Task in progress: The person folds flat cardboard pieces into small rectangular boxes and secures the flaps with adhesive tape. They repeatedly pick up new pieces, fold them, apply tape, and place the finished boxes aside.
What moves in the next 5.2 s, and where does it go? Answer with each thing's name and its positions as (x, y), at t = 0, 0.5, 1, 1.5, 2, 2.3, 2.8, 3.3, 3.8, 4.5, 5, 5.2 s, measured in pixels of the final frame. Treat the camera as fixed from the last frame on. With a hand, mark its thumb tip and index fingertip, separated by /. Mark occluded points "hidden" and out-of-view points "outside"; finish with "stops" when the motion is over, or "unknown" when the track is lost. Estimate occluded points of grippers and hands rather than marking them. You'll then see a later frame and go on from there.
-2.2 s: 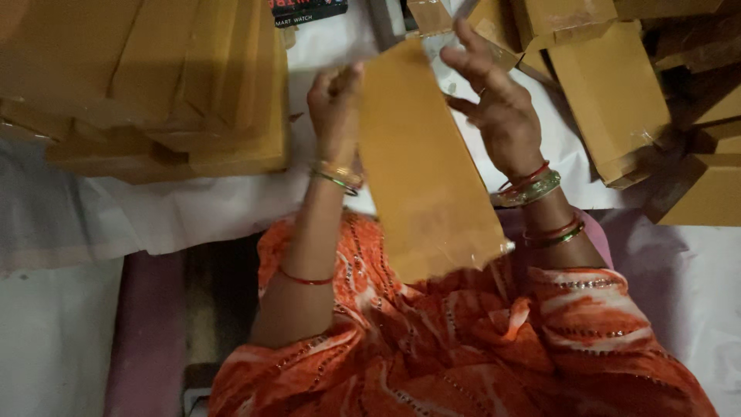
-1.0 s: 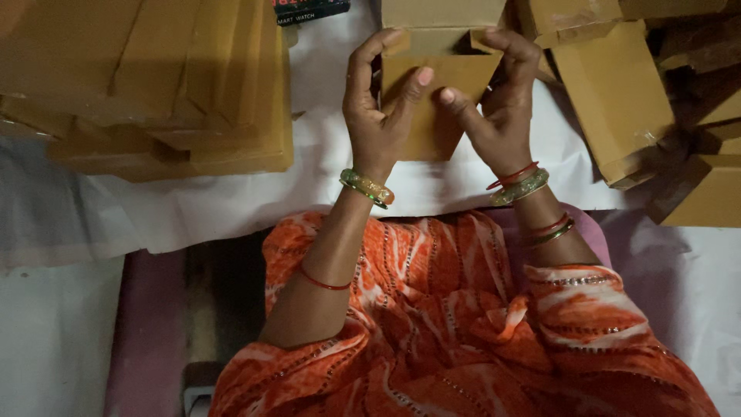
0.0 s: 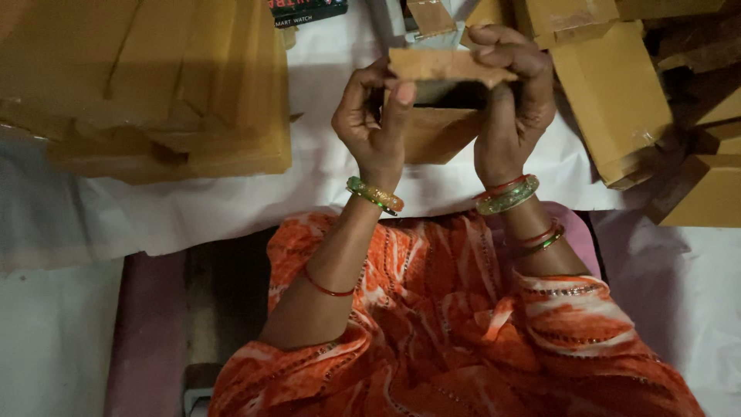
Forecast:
small brown cardboard box: (440, 109) (436, 110) (436, 109) (437, 105) (433, 107) (432, 106) (406, 128) (408, 128) (413, 111) (414, 121) stops
left hand: (404, 85)/(397, 82) (403, 81)/(378, 51) (407, 88)/(406, 77) (435, 108)/(409, 74) (430, 109)/(405, 84) (427, 104)/(400, 81) (352, 118)/(333, 123) (355, 112)/(349, 113) (362, 120)/(346, 101) (387, 124)/(347, 106) (385, 119)/(369, 109) (374, 118)/(358, 104)
right hand: (492, 69)/(490, 51) (481, 82)/(483, 64) (477, 86)/(480, 78) (437, 116)/(474, 81) (443, 116)/(468, 89) (438, 117)/(475, 74) (464, 135)/(477, 96) (468, 102)/(481, 93) (455, 101)/(483, 82) (418, 121)/(470, 82) (424, 122)/(439, 82) (452, 108)/(486, 70)

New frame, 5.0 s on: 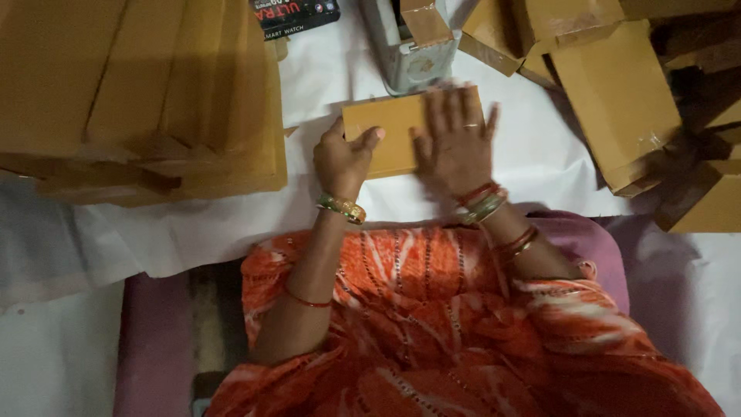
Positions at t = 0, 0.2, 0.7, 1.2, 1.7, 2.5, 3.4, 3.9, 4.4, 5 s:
small brown cardboard box: (411, 132) (413, 134) (415, 132) (410, 145) (414, 149) (413, 135) (402, 135) (401, 139) (399, 144) (408, 149)
left hand: (381, 133)/(364, 123) (370, 131)/(354, 117) (338, 128)/(350, 114) (398, 151)/(383, 110) (380, 138)/(337, 119) (349, 126)/(331, 107) (352, 145)/(334, 113) (358, 151)/(339, 142) (345, 163)/(337, 150) (352, 159)/(347, 148)
right hand: (420, 134)/(435, 92) (448, 118)/(482, 79) (500, 102)/(481, 101) (403, 156)/(398, 113) (458, 135)/(494, 103) (486, 141)/(474, 106) (423, 148)/(463, 95) (420, 146)/(460, 99) (449, 151)/(474, 97) (465, 141)/(486, 121)

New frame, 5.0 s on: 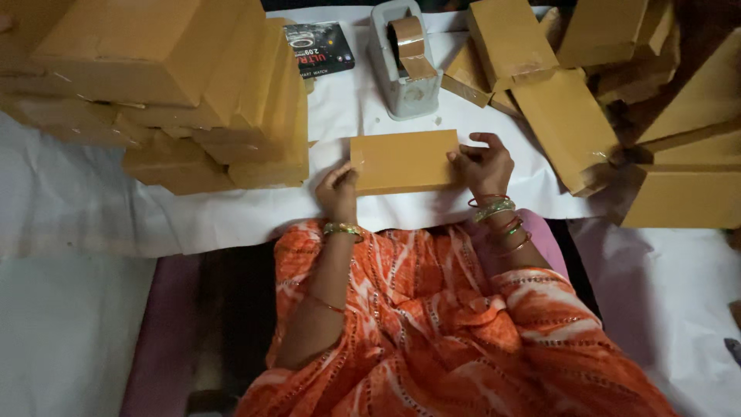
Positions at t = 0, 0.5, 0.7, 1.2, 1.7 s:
strip of brown adhesive tape: (417, 64) (417, 64) (419, 67) (427, 69) (416, 79)
left hand: (356, 169)/(351, 160) (358, 152)/(352, 149) (360, 159)/(349, 154) stops
right hand: (454, 155)/(470, 139) (442, 63)/(446, 71) (431, 64)/(443, 65) (441, 83)/(448, 74) (428, 85)/(444, 97)

